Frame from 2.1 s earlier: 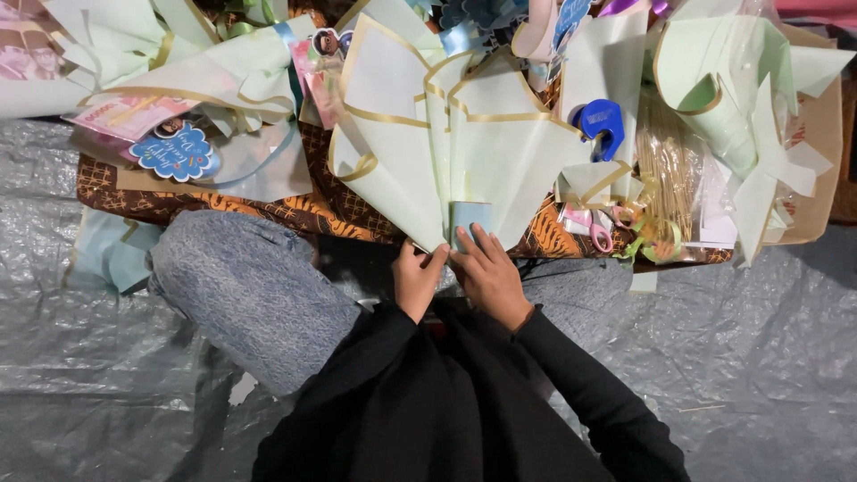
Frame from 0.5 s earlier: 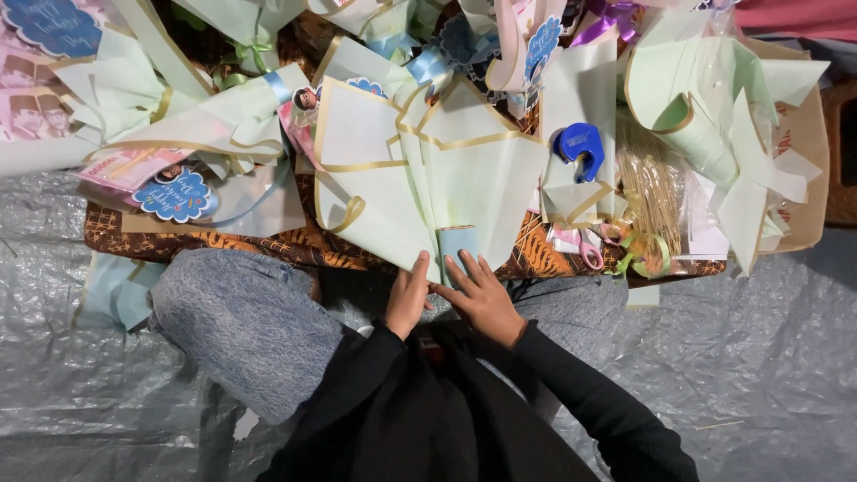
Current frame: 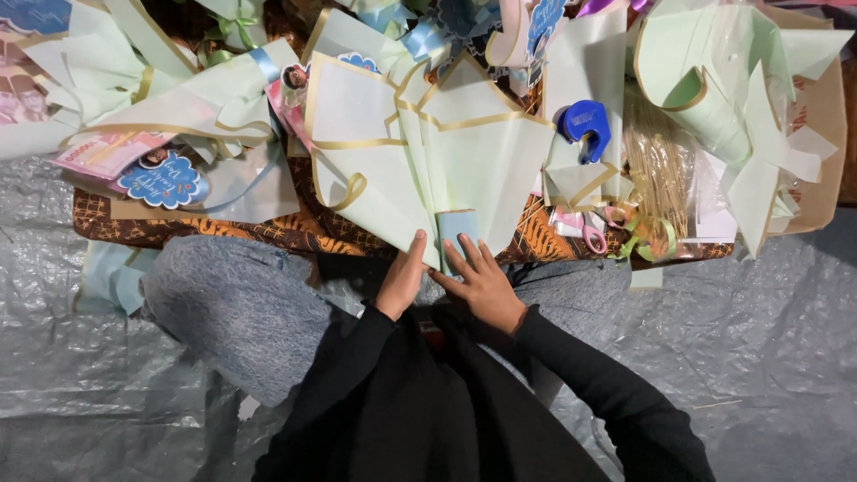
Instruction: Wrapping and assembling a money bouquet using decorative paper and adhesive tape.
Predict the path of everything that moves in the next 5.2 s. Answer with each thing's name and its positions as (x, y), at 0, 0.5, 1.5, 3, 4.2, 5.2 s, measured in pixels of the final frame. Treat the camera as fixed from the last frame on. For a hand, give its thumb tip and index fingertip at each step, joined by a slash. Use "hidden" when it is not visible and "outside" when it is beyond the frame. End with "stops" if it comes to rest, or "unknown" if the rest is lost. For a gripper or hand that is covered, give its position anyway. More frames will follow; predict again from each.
pale green gold-edged bouquet wrap with blue base: (428, 163) (433, 164) (439, 164) (408, 173) (422, 166) (400, 188)
left hand: (428, 223)/(419, 230) (415, 209)/(403, 199) (451, 273)/(444, 267) (475, 247)/(465, 249) (467, 244)/(466, 225) (415, 262)/(432, 245)
right hand: (454, 275)/(428, 268) (446, 277)/(437, 266) (444, 281)/(443, 268) (472, 269)/(494, 263) (472, 264)/(487, 249) (471, 260)/(479, 243)

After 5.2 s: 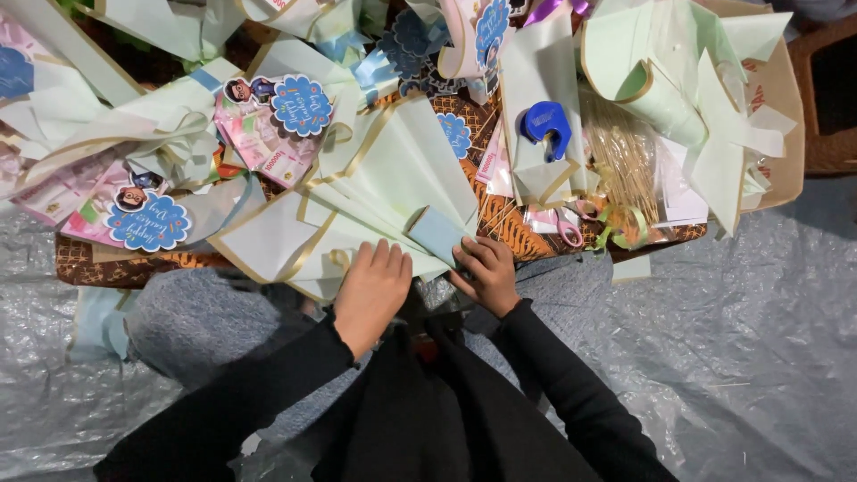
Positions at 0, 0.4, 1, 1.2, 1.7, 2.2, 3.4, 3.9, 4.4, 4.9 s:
blue tape dispenser: (545, 127) (545, 127) (545, 127) (545, 127) (545, 127) (545, 127) (543, 180) (496, 226) (474, 223) (475, 221)
left hand: (390, 273)/(404, 254) (459, 288)/(465, 280) (443, 239)/(436, 249) (440, 239)/(433, 249) (441, 239)/(435, 247) (441, 244)/(445, 238) (440, 238)/(444, 234) (441, 240)/(443, 236) (444, 240)/(441, 240) (445, 237)/(447, 235)
right hand: (448, 265)/(452, 248) (450, 264)/(452, 247) (456, 262)/(459, 245) (455, 261)/(470, 245) (469, 257)/(471, 241) (549, 183)/(564, 185) (575, 185)/(566, 174) (531, 235)/(517, 224) (501, 241)/(493, 230) (487, 238)/(494, 237)

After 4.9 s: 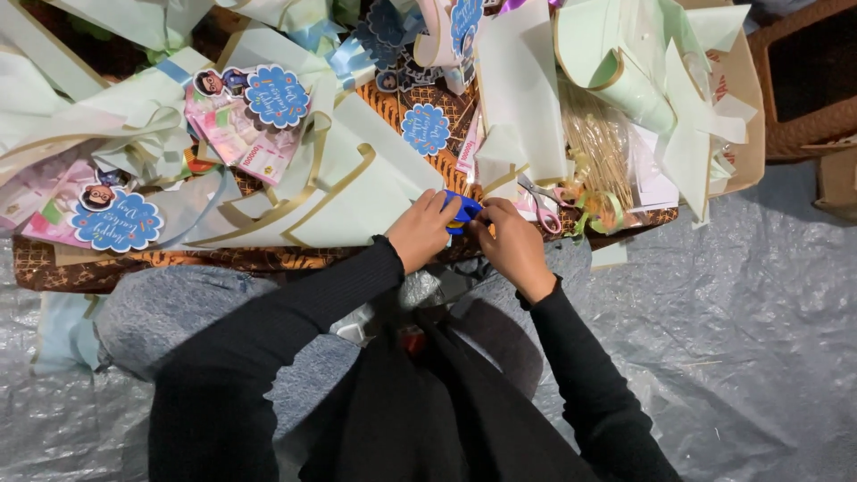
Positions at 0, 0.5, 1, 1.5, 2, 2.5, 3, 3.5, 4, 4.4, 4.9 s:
pale green gold-edged bouquet wrap with blue base: (355, 185) (356, 184) (354, 187) (356, 188) (356, 186) (354, 191) (353, 185) (345, 203) (345, 204) (346, 203) (346, 196)
blue tape dispenser: (461, 210) (467, 211) (466, 213) (468, 214) (466, 213) (490, 186) (513, 111) stops
right hand: (473, 226)/(480, 225) (501, 229)/(505, 233) (509, 234)/(517, 239) (500, 229)/(510, 227) (498, 249)/(518, 206) (503, 201)/(518, 176) (517, 144)/(543, 117) (460, 238)/(456, 241) (454, 232)/(452, 242) stops

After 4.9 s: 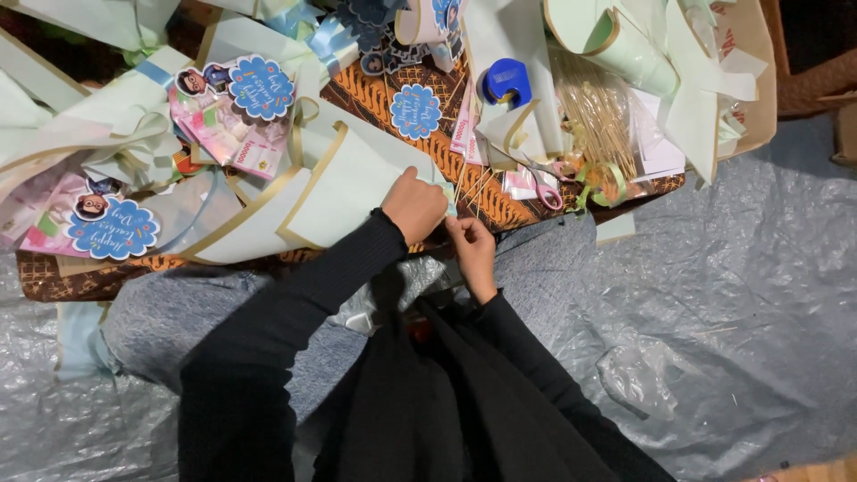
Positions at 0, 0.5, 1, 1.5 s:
right hand: (450, 219)/(452, 234) (448, 221)/(456, 222) (448, 230)/(457, 227) (448, 229)/(448, 212)

